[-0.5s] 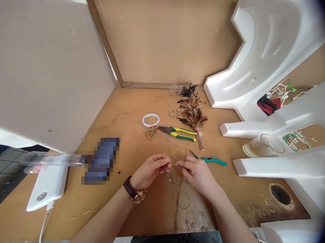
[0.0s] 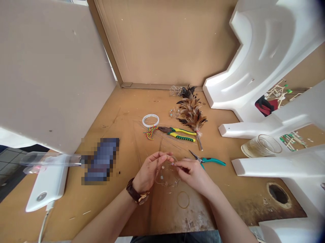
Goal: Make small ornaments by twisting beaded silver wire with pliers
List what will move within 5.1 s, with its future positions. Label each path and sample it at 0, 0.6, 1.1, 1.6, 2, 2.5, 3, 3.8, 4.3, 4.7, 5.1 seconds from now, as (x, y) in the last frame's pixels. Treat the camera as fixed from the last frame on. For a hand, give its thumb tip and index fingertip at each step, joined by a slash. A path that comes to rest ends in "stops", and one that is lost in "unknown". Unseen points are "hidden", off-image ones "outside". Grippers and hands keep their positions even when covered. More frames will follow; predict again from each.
beaded silver wire ornament: (170, 174) (168, 176) (169, 176) (168, 175) (171, 180) (168, 188) (168, 196) (168, 197) (168, 195) (171, 179) (175, 178)
teal-handled needle-nose pliers: (204, 162) (204, 162) (204, 162) (204, 162) (204, 163) (205, 166) (213, 182) (210, 183) (210, 185) (215, 182) (216, 182)
left hand: (168, 156)/(168, 160) (166, 156)/(168, 159) (165, 156)/(167, 159) (164, 156)/(166, 159) (165, 158)/(166, 161) (163, 159)/(164, 163) (169, 165)/(169, 171) (170, 166)/(170, 172) (170, 167)/(171, 172) (168, 164)/(173, 161) (170, 166)/(172, 169)
right hand: (179, 168)/(171, 168) (174, 166)/(171, 163) (174, 166)/(172, 167) (173, 167)/(171, 167) (196, 166)/(196, 155) (209, 175)/(206, 164) (231, 198)/(211, 181) (225, 197)/(208, 185) (224, 199)/(212, 193) (228, 196)/(212, 184) (228, 195)/(214, 184)

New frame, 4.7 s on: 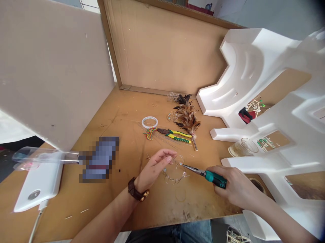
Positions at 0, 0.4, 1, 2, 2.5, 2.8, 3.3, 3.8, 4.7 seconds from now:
beaded silver wire ornament: (175, 170) (177, 170) (175, 164) stops
teal-handled needle-nose pliers: (208, 175) (209, 175) (211, 173) (197, 173) (198, 173) (199, 174) (199, 174) (199, 174) (193, 165)
left hand: (172, 157)/(175, 156) (173, 160)/(174, 163) (172, 160)/(172, 163) (172, 163)/(175, 162) (172, 163)/(175, 164) (173, 164)/(175, 164) (173, 164)/(175, 165) (173, 164)/(175, 166) (170, 154)/(171, 158)
right hand: (219, 184)/(207, 176) (219, 183)/(208, 176) (218, 182)/(209, 169) (202, 179)/(200, 167) (204, 179)/(201, 167) (205, 179)/(202, 167) (205, 179)/(202, 167) (206, 180)/(202, 169) (194, 167)/(196, 159)

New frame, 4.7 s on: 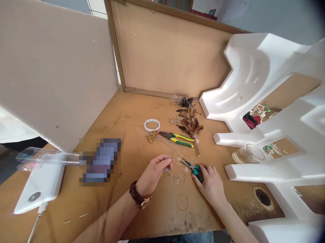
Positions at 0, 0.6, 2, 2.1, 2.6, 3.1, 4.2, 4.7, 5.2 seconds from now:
beaded silver wire ornament: (176, 171) (177, 168) (180, 168) (180, 168) (180, 167) (178, 174) (177, 176) stops
teal-handled needle-nose pliers: (196, 171) (204, 163) stops
left hand: (172, 160)/(173, 163) (175, 161)/(175, 163) (172, 159)/(172, 155) (172, 159)/(173, 155) (174, 161)/(175, 158) (176, 165)/(174, 167) (170, 161)/(174, 162) (170, 160)/(173, 162) (171, 163)/(174, 164)
right hand: (196, 173)/(199, 165) (181, 159)/(178, 157) (187, 155)/(182, 156) (186, 156)/(181, 156) (185, 155)/(182, 155) (181, 159)/(178, 159) (180, 164)/(178, 158) (177, 167)/(173, 160) (178, 160)/(174, 160)

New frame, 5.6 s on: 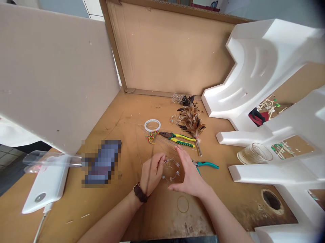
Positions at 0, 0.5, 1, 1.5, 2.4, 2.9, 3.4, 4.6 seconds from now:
left hand: (164, 159)/(167, 159) (162, 157)/(166, 158) (161, 156)/(164, 158) (160, 158)/(164, 158) (167, 156)/(168, 160) (157, 153)/(160, 155) (160, 159)/(164, 163) (169, 162)/(174, 161)
right hand: (169, 189)/(177, 148) (167, 191)/(177, 148) (169, 190)/(182, 146) (166, 189)/(181, 147) (172, 176)/(184, 149) (180, 168)/(175, 159) (160, 193)/(177, 155) (170, 176)/(173, 154)

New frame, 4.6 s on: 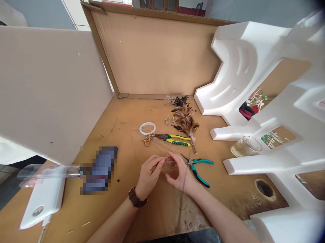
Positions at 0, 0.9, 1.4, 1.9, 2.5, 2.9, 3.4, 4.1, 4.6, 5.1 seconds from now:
beaded silver wire ornament: (168, 166) (166, 171) (164, 175) (162, 171) (163, 170) (163, 170) (164, 171) (165, 174) stops
thin piece of silver wire: hidden hidden hidden hidden hidden hidden hidden (173, 141) (183, 150) (185, 147)
left hand: (164, 161)/(169, 161) (162, 168)/(170, 164) (160, 170)/(167, 167) (156, 163)/(159, 161) (162, 172)/(160, 179) (163, 171)/(161, 176) (165, 172)/(165, 176) (171, 144)/(172, 149) (179, 156)/(178, 159) (185, 147)/(182, 149)
right hand: (166, 175)/(168, 154) (161, 179)/(166, 154) (161, 186)/(161, 158) (164, 186)/(162, 155) (152, 124)/(152, 125) (147, 125)/(149, 127) (152, 127)/(151, 123) (177, 148)/(177, 150) (190, 155)/(186, 158) (187, 150)/(186, 149)

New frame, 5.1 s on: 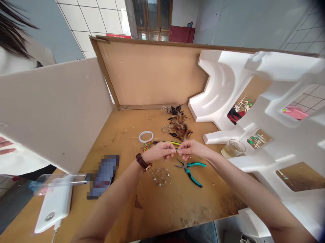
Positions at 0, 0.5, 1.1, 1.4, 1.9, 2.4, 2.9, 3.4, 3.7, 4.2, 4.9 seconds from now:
teal-handled needle-nose pliers: (188, 168) (188, 168) (188, 168) (188, 168) (188, 168) (189, 168) (191, 170) (199, 155) (199, 154) (200, 155) (202, 159)
thin piece of silver wire: (177, 151) (177, 152) (174, 147) (174, 146) (173, 147) (172, 152) (171, 152) (173, 154) (173, 155) (173, 155) (177, 158)
left hand: (176, 151)/(175, 153) (177, 152)/(175, 154) (171, 146)/(170, 149) (173, 148)/(172, 149) (173, 149)/(172, 151) (173, 150)/(171, 153) (171, 150)/(169, 153) (173, 152)/(170, 154) (173, 152)/(171, 155) (174, 153)/(172, 155) (179, 155)/(176, 158)
right hand: (179, 153)/(178, 153) (180, 155)/(180, 154) (175, 149)/(177, 150) (174, 149)/(176, 146) (174, 154)/(173, 147) (189, 174)/(187, 159) (195, 174)/(194, 169) (201, 151)/(197, 147) (201, 151)/(196, 146) (203, 150)/(197, 147) (214, 164)/(205, 161)

